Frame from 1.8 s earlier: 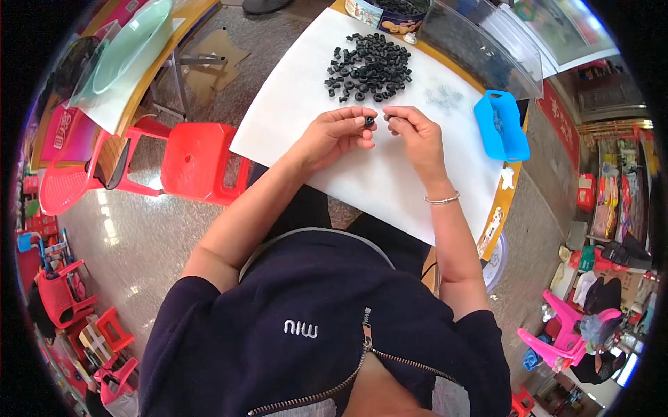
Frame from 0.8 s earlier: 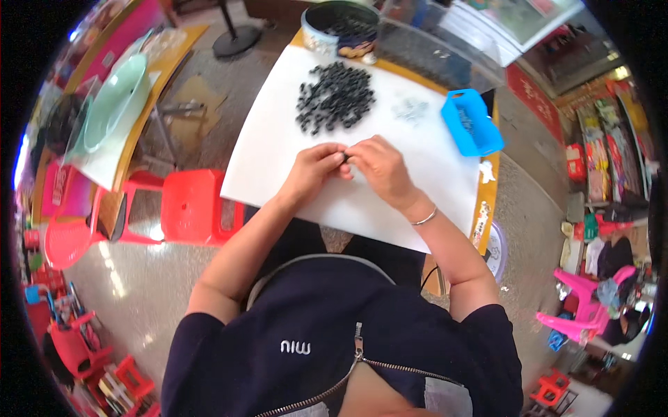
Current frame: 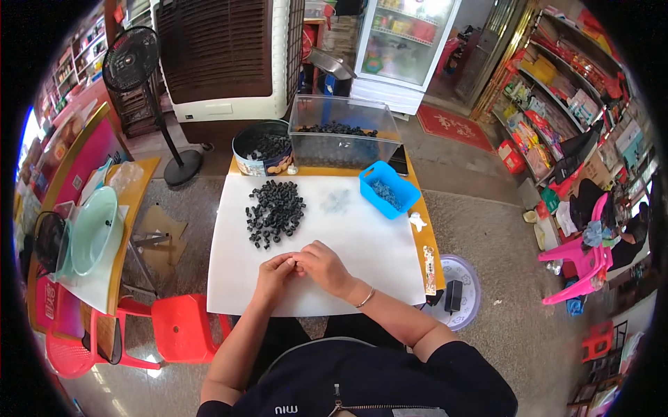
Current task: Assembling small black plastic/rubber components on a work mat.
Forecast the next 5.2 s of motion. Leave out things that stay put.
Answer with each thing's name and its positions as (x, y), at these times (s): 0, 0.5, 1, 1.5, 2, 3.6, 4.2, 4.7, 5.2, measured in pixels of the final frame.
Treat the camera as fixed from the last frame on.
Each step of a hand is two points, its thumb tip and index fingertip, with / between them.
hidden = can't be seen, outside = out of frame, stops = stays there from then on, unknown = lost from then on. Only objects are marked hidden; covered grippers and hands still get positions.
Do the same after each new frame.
left hand: (292, 257)/(299, 254) (292, 256)/(299, 253) (305, 261)/(311, 258) (301, 247)/(312, 247) (292, 251)/(302, 248) (294, 249)/(303, 254) (316, 260)/(322, 264) (287, 245)/(302, 250) (293, 256)/(299, 255)
right hand: (304, 263)/(296, 256) (301, 253)/(295, 248) (299, 249)/(292, 252) (316, 235)/(299, 243) (305, 251)/(299, 246) (302, 255)/(297, 249) (314, 244)/(300, 257) (302, 250)/(296, 247) (304, 249)/(304, 252)

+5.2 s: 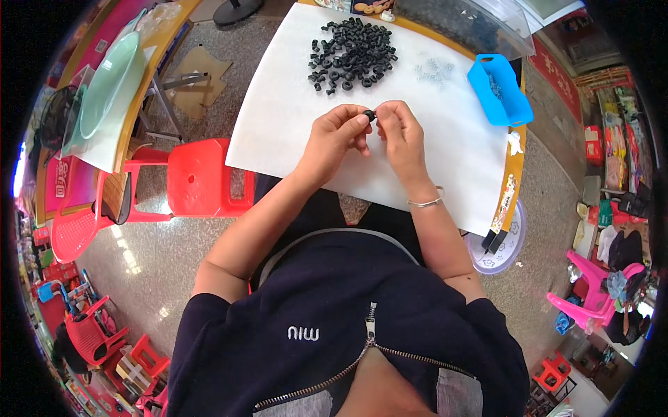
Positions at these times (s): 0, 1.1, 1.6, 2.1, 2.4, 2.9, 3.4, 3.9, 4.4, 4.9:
black plastic round cap: (369, 115) (369, 121) (370, 120) (370, 119) (370, 117) hidden hidden hidden hidden (381, 107)
left hand: (363, 115)/(370, 116) (364, 117)/(372, 126) (360, 121)/(369, 134) (365, 115)/(372, 124) (364, 113)/(372, 122) (366, 112)/(373, 125) (354, 109)/(364, 114) (355, 109)/(366, 112) (366, 122)/(380, 126) (343, 97)/(376, 115)
right hand: (380, 112)/(378, 114) (378, 113)/(378, 128) (366, 123)/(376, 131) (379, 113)/(381, 123) (381, 113)/(382, 120) (377, 118)/(371, 113) (372, 117)/(365, 108) (372, 107)/(359, 104) (373, 108)/(355, 115) (381, 114)/(379, 102)

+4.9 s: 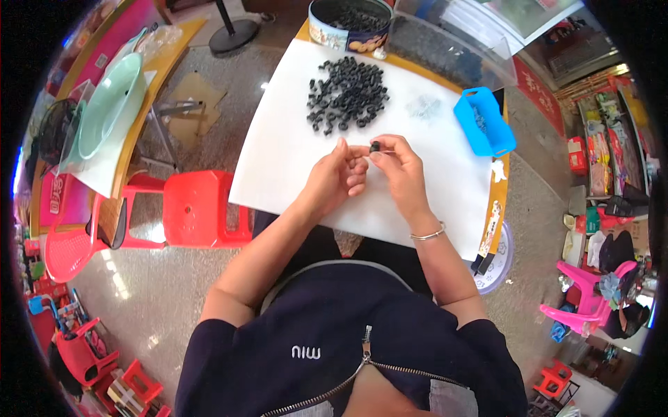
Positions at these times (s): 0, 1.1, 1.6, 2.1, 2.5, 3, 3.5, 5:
black plastic round cap: hidden (376, 114) (366, 150) (365, 156) (367, 157) (368, 157) (375, 162) (371, 155)
tiny metal spring: hidden hidden hidden hidden hidden (406, 142) (381, 160) hidden
left hand: (340, 138)/(370, 154) (355, 146)/(372, 153) (356, 148)/(371, 147) (360, 158)/(368, 150) (363, 158)/(371, 151) (363, 157)/(372, 151) (368, 161)/(376, 156) (363, 154)/(372, 149)
right hand: (375, 154)/(372, 143) (381, 118)/(378, 108) (372, 154)/(366, 144) (401, 149)/(399, 140) (412, 121)/(408, 115) (409, 144)/(404, 140) (388, 161)/(382, 158) (385, 154)/(382, 147)

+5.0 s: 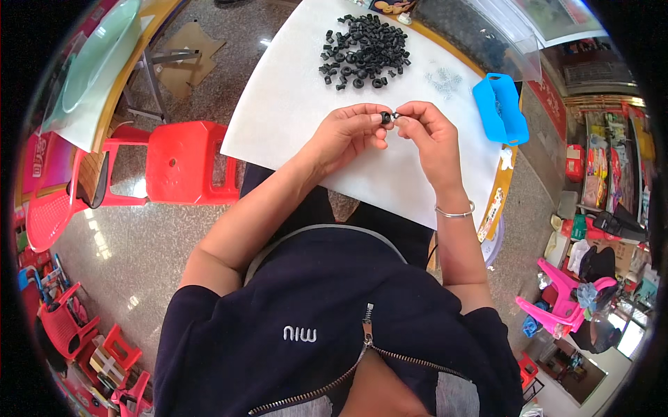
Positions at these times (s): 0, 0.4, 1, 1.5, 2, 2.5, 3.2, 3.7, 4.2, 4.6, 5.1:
left hand: (378, 116)/(387, 112) (377, 116)/(387, 112) (382, 122)/(391, 119) (387, 124)/(396, 124) (384, 119)/(395, 127) (371, 106)/(386, 121) (373, 108)/(392, 118) (378, 114)/(395, 122) (374, 111)/(388, 114) (362, 110)/(371, 106) (361, 109)/(367, 103)
right hand: (403, 120)/(399, 112) (402, 124)/(397, 116) (401, 130)/(397, 121) (394, 135)/(393, 124) (400, 118)/(395, 110) (381, 120)/(372, 115) (439, 21)/(439, 11) (371, 85)/(364, 69) (407, 100)/(407, 93) (386, 116)/(390, 107) (386, 111)/(388, 99)

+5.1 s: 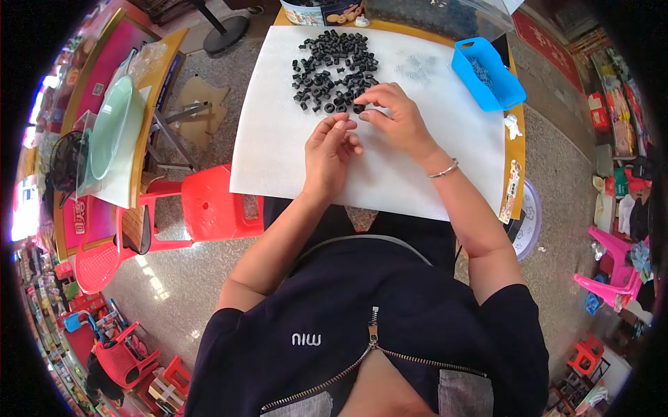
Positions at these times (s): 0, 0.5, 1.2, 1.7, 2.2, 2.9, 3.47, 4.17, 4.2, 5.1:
black plastic round cap: (358, 107) (348, 123) (353, 125) (354, 124) (360, 123) (361, 125) (360, 122) (364, 123) stops
tiny metal spring: hidden hidden hidden (395, 90) (364, 123) hidden hidden hidden hidden hidden
small black plastic plug: hidden (380, 85) (380, 85) (380, 85) (380, 85) (380, 85) (368, 110) (364, 123) stops
left hand: (340, 122)/(346, 115) (344, 124)/(347, 122) (348, 126)/(352, 121) (349, 125)/(355, 119) (356, 125)/(363, 119) (355, 125)/(364, 119) (353, 122)/(362, 117) (357, 123)/(365, 119) stops
right hand: (366, 117)/(362, 105) (400, 88)/(400, 83) (426, 90)/(426, 85) (401, 96)/(397, 89) (367, 128)/(366, 120) (394, 91)/(393, 83) (378, 112)/(373, 104) (377, 122)/(367, 115) stops

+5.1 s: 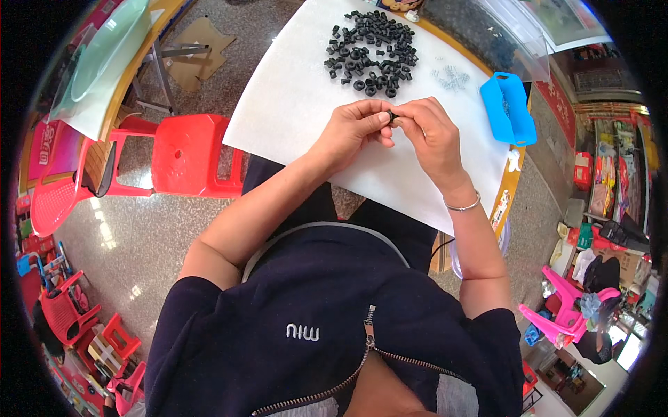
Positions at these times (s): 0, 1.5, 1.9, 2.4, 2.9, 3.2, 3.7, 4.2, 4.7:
black plastic round cap: (389, 117) (394, 121) (394, 119) (393, 123) (391, 120) (390, 119) (388, 116) (493, 5) hidden
left hand: (385, 113)/(394, 111) (388, 117)/(396, 117) (387, 116)/(396, 117) (390, 120)/(398, 117) (393, 124)/(399, 121) (386, 114)/(396, 114) (381, 108)/(393, 122) stops
right hand: (404, 120)/(399, 111) (406, 125)/(406, 117) (409, 125)/(408, 117) (406, 127)/(404, 121) (402, 131)/(399, 121) (399, 116)/(395, 105) (392, 123)/(388, 110) (494, 13)/(506, 5) (392, 101)/(396, 95)

